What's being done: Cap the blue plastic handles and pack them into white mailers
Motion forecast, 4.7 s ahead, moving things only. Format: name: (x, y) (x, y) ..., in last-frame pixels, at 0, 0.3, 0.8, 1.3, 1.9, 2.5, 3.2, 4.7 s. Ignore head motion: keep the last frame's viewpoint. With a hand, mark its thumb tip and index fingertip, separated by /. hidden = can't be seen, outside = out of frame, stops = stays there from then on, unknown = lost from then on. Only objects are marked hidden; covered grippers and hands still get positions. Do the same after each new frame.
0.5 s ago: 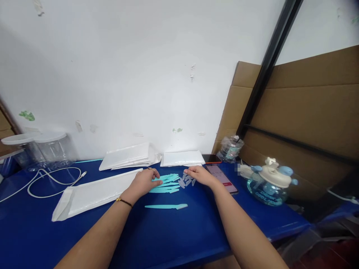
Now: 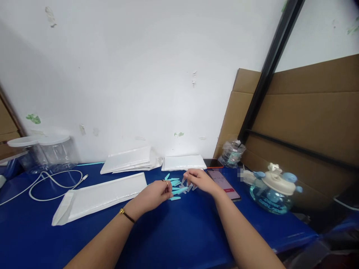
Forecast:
blue plastic handle: hidden (170, 180) (169, 177) (170, 178) (175, 187) (167, 211) stops
blue plastic handle: hidden hidden hidden hidden hidden hidden (168, 179) (168, 204)
left hand: (173, 194)/(171, 196) (170, 188)/(166, 188) (167, 180)/(164, 182) (167, 180)/(164, 182) (171, 191)/(169, 193) (160, 188)/(158, 188) (157, 176)/(156, 181) (161, 190)/(160, 192)
right hand: (185, 175)/(186, 182) (181, 179)/(179, 180) (188, 170)/(186, 169) (187, 170)/(185, 172) (181, 177)/(180, 180) (186, 186)/(185, 187) (186, 177)/(183, 179) (185, 190)/(185, 189)

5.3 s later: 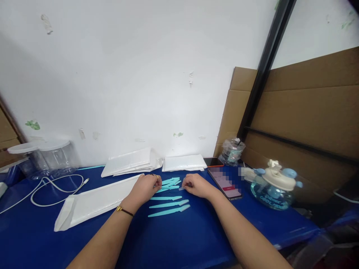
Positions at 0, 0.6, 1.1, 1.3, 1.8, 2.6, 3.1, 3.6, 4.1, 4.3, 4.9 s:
blue plastic handle: hidden (171, 191) (173, 196) (171, 206) stops
blue plastic handle: hidden hidden hidden (172, 193) (172, 193) (172, 193) (173, 193) (173, 193) (171, 202) stops
left hand: (160, 186)/(159, 189) (163, 190)/(162, 192) (165, 199)/(165, 198) (164, 201)/(164, 201) (165, 193)/(163, 195) (164, 193)/(164, 195) (170, 197)/(171, 193) (166, 192)/(168, 192) stops
right hand: (187, 187)/(183, 190) (183, 188)/(181, 191) (193, 181)/(191, 183) (198, 188)/(196, 186) (189, 193)/(188, 193) (185, 193)/(185, 192) (187, 188)/(185, 189) (194, 187)/(190, 186) (193, 189)/(191, 188) (190, 187)/(190, 190) (190, 187)/(187, 189)

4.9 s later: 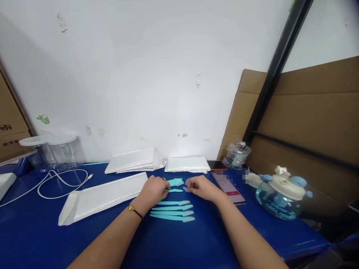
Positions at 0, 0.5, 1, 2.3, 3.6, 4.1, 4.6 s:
blue plastic handle: hidden hidden hidden (175, 178) (171, 195) stops
clear plastic cap: hidden hidden hidden hidden (191, 187) (187, 180) (186, 181)
left hand: (167, 191)/(168, 192) (168, 194)/(169, 195) (167, 187)/(169, 183) (169, 182)/(169, 182) (165, 188)/(166, 188) stops
right hand: (192, 189)/(189, 191) (189, 193)/(187, 193) (194, 178)/(191, 179) (193, 169)/(193, 164) (193, 186)/(192, 187) (189, 180)/(189, 179) (189, 181)/(189, 181)

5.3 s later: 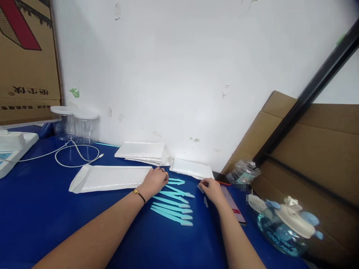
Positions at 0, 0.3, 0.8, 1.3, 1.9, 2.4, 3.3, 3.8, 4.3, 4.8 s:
blue plastic handle: (175, 183) (176, 185) (179, 180) (183, 183) (176, 187) (176, 187) (176, 187) (176, 187) hidden hidden
clear plastic cap: (206, 202) (206, 202) (206, 202) (206, 202) (205, 198) (198, 177) (200, 179) (192, 180) hidden hidden
clear plastic cap: (200, 189) (200, 186) (198, 182) (193, 182) hidden hidden hidden hidden hidden hidden
bunch of capped blue handles: hidden hidden hidden hidden hidden hidden hidden hidden (179, 202) (180, 221)
left hand: (166, 181)/(167, 182) (167, 181)/(166, 183) (171, 179)/(169, 180) (175, 183)/(173, 184) (165, 179)/(165, 179) (168, 176)/(168, 177) (171, 177)/(169, 178) (170, 180)/(169, 182) (172, 217)/(177, 189) (173, 225)/(176, 219)
right hand: (201, 184)/(201, 185) (201, 185)/(199, 184) (200, 177)/(201, 182) (194, 178)/(194, 184) (206, 202)/(210, 203) (202, 174)/(200, 175) (201, 177)/(201, 176) (194, 182)/(193, 180) (185, 227)/(181, 188) (188, 228)/(183, 218)

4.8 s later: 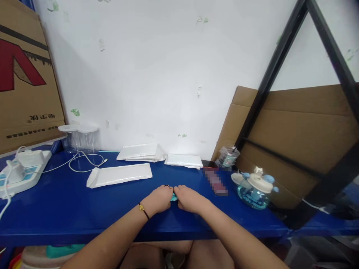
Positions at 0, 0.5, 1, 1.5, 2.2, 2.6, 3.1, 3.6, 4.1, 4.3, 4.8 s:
white bubble mailer: (120, 175) (120, 175) (121, 175) (136, 162) (175, 171) (178, 170) (182, 168) (183, 166) (182, 167) (180, 166) (179, 158)
bunch of capped blue handles: (174, 197) (176, 183) (205, 185) (206, 181) (193, 153) (196, 146) (194, 143) (202, 131) hidden hidden hidden
left hand: (168, 200)/(171, 197) (188, 194)/(187, 191) (136, 191)/(139, 161) (139, 149)/(139, 150) (171, 169)/(175, 167) (161, 171)/(172, 177) (170, 176)/(177, 178) (171, 176)/(176, 178) (172, 177)/(180, 179) (169, 177)/(177, 178) (166, 170)/(164, 171)
right hand: (180, 201)/(176, 195) (178, 197)/(175, 167) (198, 177)/(199, 177) (202, 168)/(202, 171) (188, 143)/(185, 146) (191, 134)/(188, 144) (185, 135)/(187, 142) (206, 112)/(200, 123) (182, 133)/(184, 136) (182, 142)/(181, 136) (198, 155)/(195, 143)

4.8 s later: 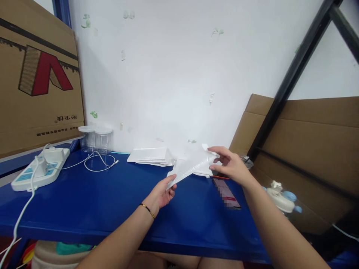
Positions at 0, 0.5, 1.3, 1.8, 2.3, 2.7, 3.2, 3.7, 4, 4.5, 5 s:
white bubble mailer: (191, 164) (192, 157) (192, 163) stops
white bubble mailer: (148, 155) (148, 155) (146, 153) (153, 170) (171, 159) (179, 153) (146, 142) (125, 179) (123, 181) stops
bunch of capped blue handles: hidden hidden hidden hidden hidden (187, 183) (189, 175) (181, 189) (178, 189) (181, 192) (181, 192)
blue plastic handle: hidden hidden hidden hidden hidden hidden hidden hidden hidden (183, 183) (178, 175)
left hand: (176, 176)/(174, 177) (158, 158)/(166, 161) (140, 154)/(152, 160) (141, 156)/(141, 155) (178, 148)/(169, 141) (187, 148)/(183, 142) (154, 135)/(152, 129) (148, 187)/(152, 169) (169, 181)/(168, 173) (177, 184)/(176, 182) (172, 175)/(169, 171)
right hand: (212, 164)/(209, 150) (206, 155)/(206, 160) (158, 154)/(160, 151) (174, 185)/(170, 182) (191, 172)/(186, 170) (187, 171)/(185, 174) (198, 170)/(196, 175) (191, 175)/(190, 182) (187, 180)/(186, 184) (189, 184)/(191, 186) (193, 180)/(193, 181)

